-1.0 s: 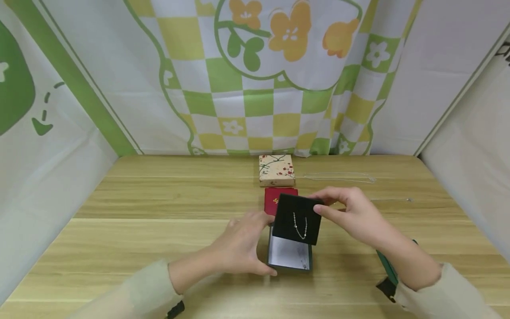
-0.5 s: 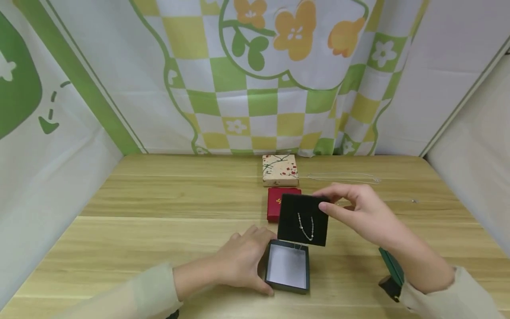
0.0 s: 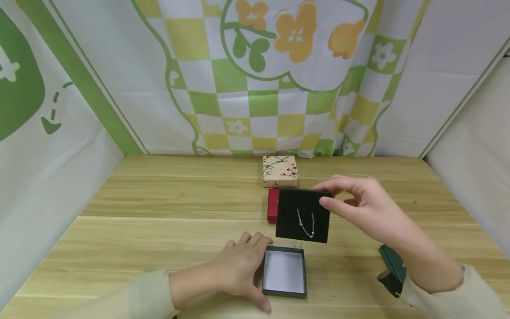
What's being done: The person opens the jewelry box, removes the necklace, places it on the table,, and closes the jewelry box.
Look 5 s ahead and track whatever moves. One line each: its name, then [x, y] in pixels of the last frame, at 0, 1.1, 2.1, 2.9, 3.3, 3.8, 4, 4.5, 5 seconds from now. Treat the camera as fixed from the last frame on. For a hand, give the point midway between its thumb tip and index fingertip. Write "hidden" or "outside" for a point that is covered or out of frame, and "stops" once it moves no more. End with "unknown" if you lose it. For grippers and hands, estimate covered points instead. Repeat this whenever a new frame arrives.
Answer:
black foam jewelry insert: [303, 215] [298, 221] [291, 223] [286, 231] [285, 228] [284, 233] [284, 233] [285, 237] [282, 237]
thin beaded silver necklace: [307, 226] [300, 230] [295, 230] [297, 229] [298, 220] [297, 218] [297, 216] [299, 215] [320, 197]
left hand: [265, 268] [273, 215] [270, 226] [265, 231] [261, 229] [261, 234] [259, 233] [262, 238] [257, 236]
right hand: [307, 194] [298, 200] [296, 236] [291, 230] [300, 212] [296, 205] [298, 201] [305, 187] [332, 160]

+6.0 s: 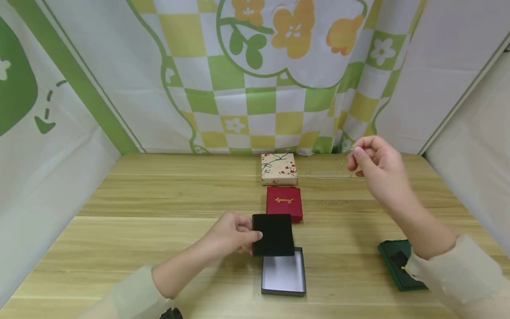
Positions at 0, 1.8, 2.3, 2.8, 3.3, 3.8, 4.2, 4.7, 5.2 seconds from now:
thin beaded silver necklace: [349, 173] [372, 229] [376, 230] [381, 232] stops
dark jewelry box base with white interior: [284, 272] [284, 272] [284, 272] [284, 272] [284, 272] [282, 272] [292, 249] [289, 240] [286, 238]
right hand: [344, 151] [397, 211] unknown

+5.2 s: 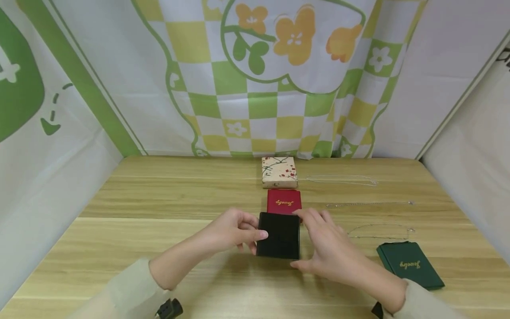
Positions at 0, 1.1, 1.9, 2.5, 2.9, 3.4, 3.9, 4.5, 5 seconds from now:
black foam jewelry insert: [278, 235] [278, 233] [278, 229] [284, 227] [290, 227] [290, 224] [287, 216] stops
dark jewelry box base with white interior: [287, 239] [279, 238] [279, 232] [284, 229] [290, 228] [290, 225] [288, 217] stops
green jewelry box lid with gold lettering: [410, 266] [410, 266] [410, 266] [410, 266] [410, 266] [410, 266] [408, 264] [400, 256] [349, 213]
left hand: [255, 237] [257, 226] [262, 229] [265, 224] [266, 227] [265, 221] [262, 216] [262, 212] [262, 211]
right hand: [284, 236] [284, 232] [284, 229] [288, 228] [293, 226] [321, 213] [382, 255] [381, 252] [329, 211]

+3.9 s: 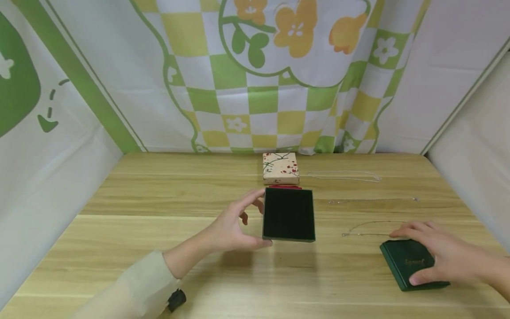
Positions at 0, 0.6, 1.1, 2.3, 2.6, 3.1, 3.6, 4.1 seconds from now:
green jewelry box lid with gold lettering: [413, 263] [405, 255] [352, 212] [281, 199] [280, 200] [282, 200] [282, 197] [281, 205]
left hand: [262, 213] [262, 210] [263, 209] [262, 201] [261, 200] [260, 200] [260, 198] [257, 194]
right hand: [386, 253] [384, 250] [331, 209] [266, 200] [265, 200] [281, 180] [288, 191] [286, 192]

